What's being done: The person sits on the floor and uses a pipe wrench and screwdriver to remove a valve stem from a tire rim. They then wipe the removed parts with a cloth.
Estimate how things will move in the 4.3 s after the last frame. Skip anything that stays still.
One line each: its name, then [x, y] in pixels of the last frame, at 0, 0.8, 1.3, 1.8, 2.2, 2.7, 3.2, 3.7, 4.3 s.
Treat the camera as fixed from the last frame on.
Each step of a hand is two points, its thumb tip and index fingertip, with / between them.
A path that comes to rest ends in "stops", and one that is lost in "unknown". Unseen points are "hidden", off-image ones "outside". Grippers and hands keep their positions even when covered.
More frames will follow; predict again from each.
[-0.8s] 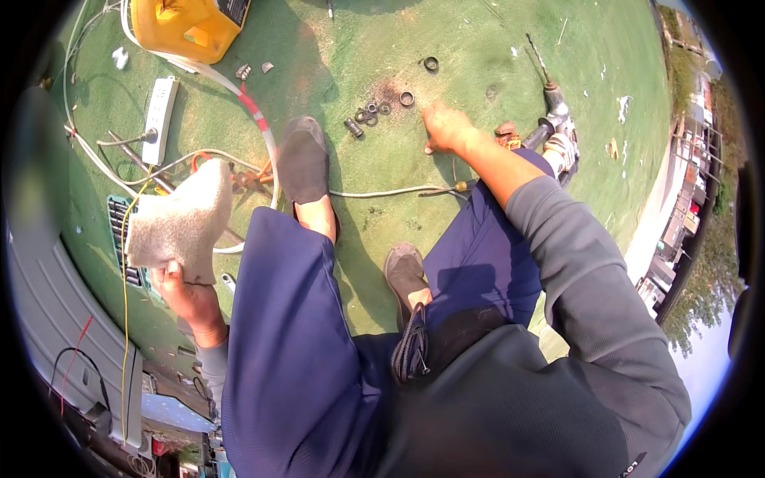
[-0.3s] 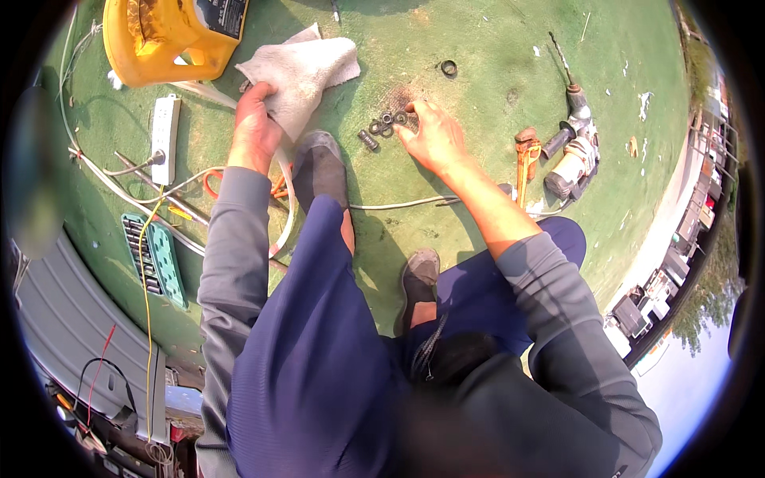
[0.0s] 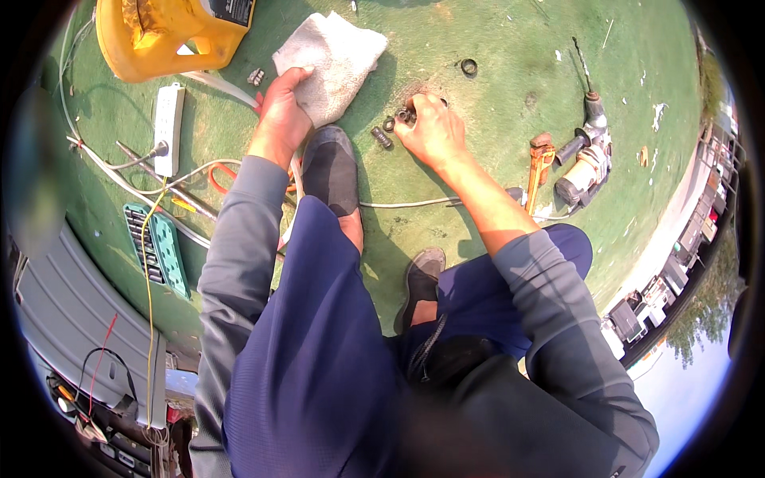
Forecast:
white cloth rag: [331, 65] [323, 75] [326, 86] [321, 83] [335, 91] [354, 97] [344, 96] [353, 94] [353, 94]
small dark metal bearing: [405, 116] [411, 100] [409, 101] [415, 100] [415, 100] [369, 95] [350, 90] [364, 86] [352, 82]
shiny metal ring: hidden hidden hidden hidden hidden hidden [439, 104] [354, 99] [343, 97]
left hand: [306, 67]/[315, 57] [309, 82]/[318, 61] [297, 86]/[319, 62] [280, 87]/[313, 62] [303, 90]/[330, 71] [315, 83]/[348, 68] [269, 70]/[330, 58] [276, 72]/[341, 53] [259, 82]/[317, 51]
right hand: [401, 121]/[414, 109] [414, 108]/[425, 96] [416, 104]/[431, 91] [405, 106]/[422, 92] [407, 111]/[427, 92] [403, 108]/[423, 85] [428, 111]/[448, 96] [384, 110]/[413, 79] [408, 88]/[407, 90]

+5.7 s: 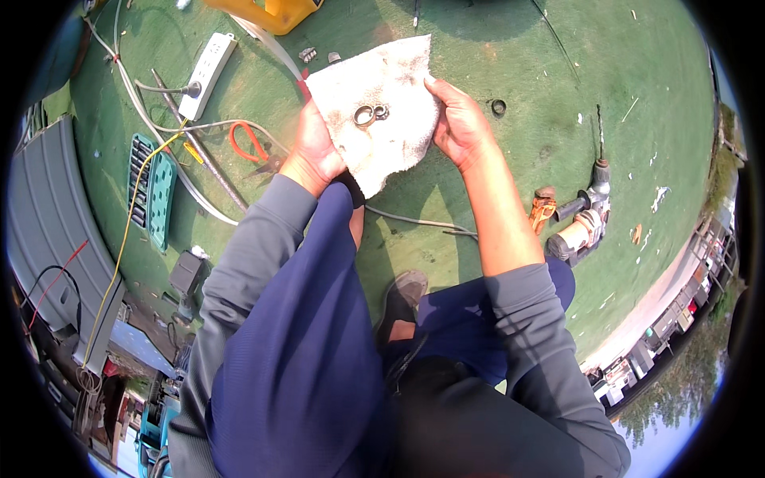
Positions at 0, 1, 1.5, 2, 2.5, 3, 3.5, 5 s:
white cloth rag: [375, 114] [394, 112] [393, 119] [384, 120] [363, 150] [387, 157] [351, 84] hidden
shiny metal ring: [363, 116] hidden hidden [381, 116] hidden hidden hidden hidden
left hand: [332, 75]/[377, 72] [359, 101]/[385, 89] [328, 86]/[378, 86] [346, 93]/[383, 91] [355, 133]/[371, 127] [389, 154]/[390, 162] [357, 73]/[348, 98] unknown
right hand: [428, 78]/[410, 78] [424, 89]/[410, 84] [423, 83]/[414, 77] [426, 89]/[422, 83] [367, 160]/[374, 156] [460, 219]/[468, 197] [462, 320]/[466, 312] unknown

